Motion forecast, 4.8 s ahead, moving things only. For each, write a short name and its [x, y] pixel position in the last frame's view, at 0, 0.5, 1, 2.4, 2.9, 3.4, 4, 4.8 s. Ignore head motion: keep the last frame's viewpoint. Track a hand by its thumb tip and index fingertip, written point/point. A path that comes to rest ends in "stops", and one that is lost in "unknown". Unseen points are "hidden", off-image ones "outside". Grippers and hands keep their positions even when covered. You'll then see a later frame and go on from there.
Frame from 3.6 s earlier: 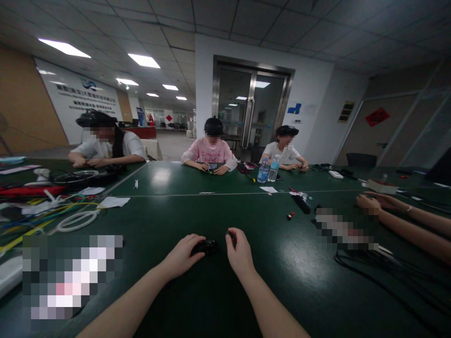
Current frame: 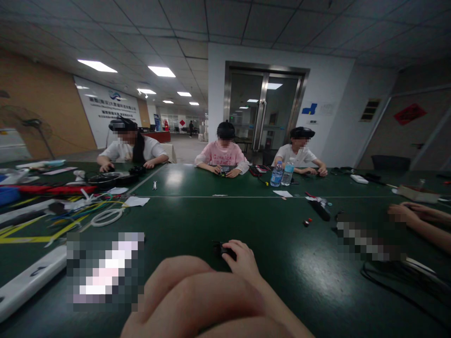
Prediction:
small battery: hidden hidden hidden hidden [260, 232] [258, 231] [226, 252] [226, 251]

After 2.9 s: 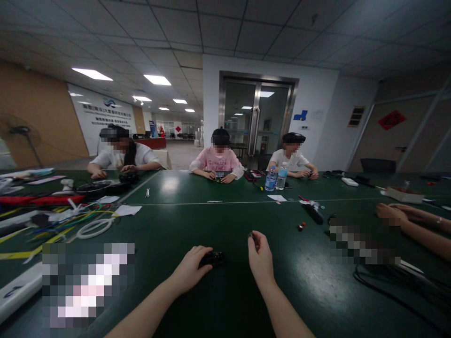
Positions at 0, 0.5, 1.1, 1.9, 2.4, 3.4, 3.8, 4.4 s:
small battery: [254, 238] [252, 237] [220, 260] [220, 260] hidden hidden hidden hidden
right hand: [251, 238]/[251, 232] [248, 238]/[251, 228] [218, 265]/[215, 256] stops

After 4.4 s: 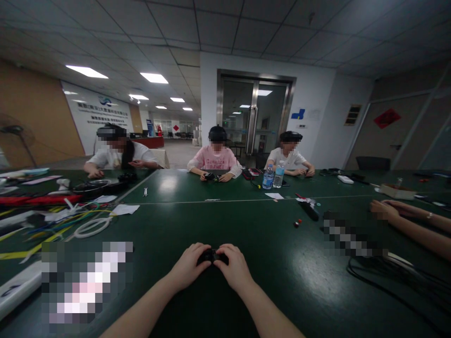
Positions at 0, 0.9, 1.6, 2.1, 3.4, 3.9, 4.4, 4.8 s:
small battery: hidden [238, 240] [253, 233] [252, 233] [218, 255] hidden hidden hidden
right hand: [217, 262]/[215, 255] [236, 242]/[234, 233] [252, 235]/[252, 226] [251, 236]/[252, 226] [218, 261]/[214, 253] stops

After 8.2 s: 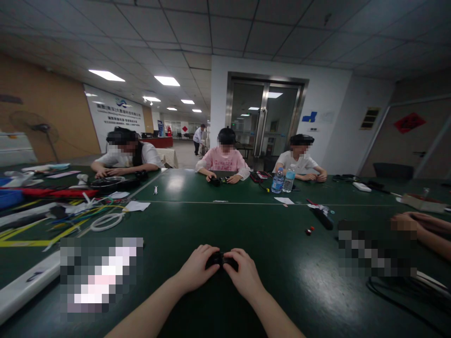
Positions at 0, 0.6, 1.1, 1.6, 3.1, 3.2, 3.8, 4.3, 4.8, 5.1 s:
small battery: hidden hidden hidden hidden [245, 245] [248, 242] [265, 239] [266, 238] [255, 242] [242, 249]
right hand: [227, 265]/[223, 257] [228, 265]/[223, 255] [227, 264]/[223, 256] [227, 265]/[224, 254] [242, 248]/[241, 238] [246, 246]/[246, 237] [261, 237]/[267, 231] [261, 237]/[264, 232] [251, 241]/[252, 236] [240, 252]/[238, 244]

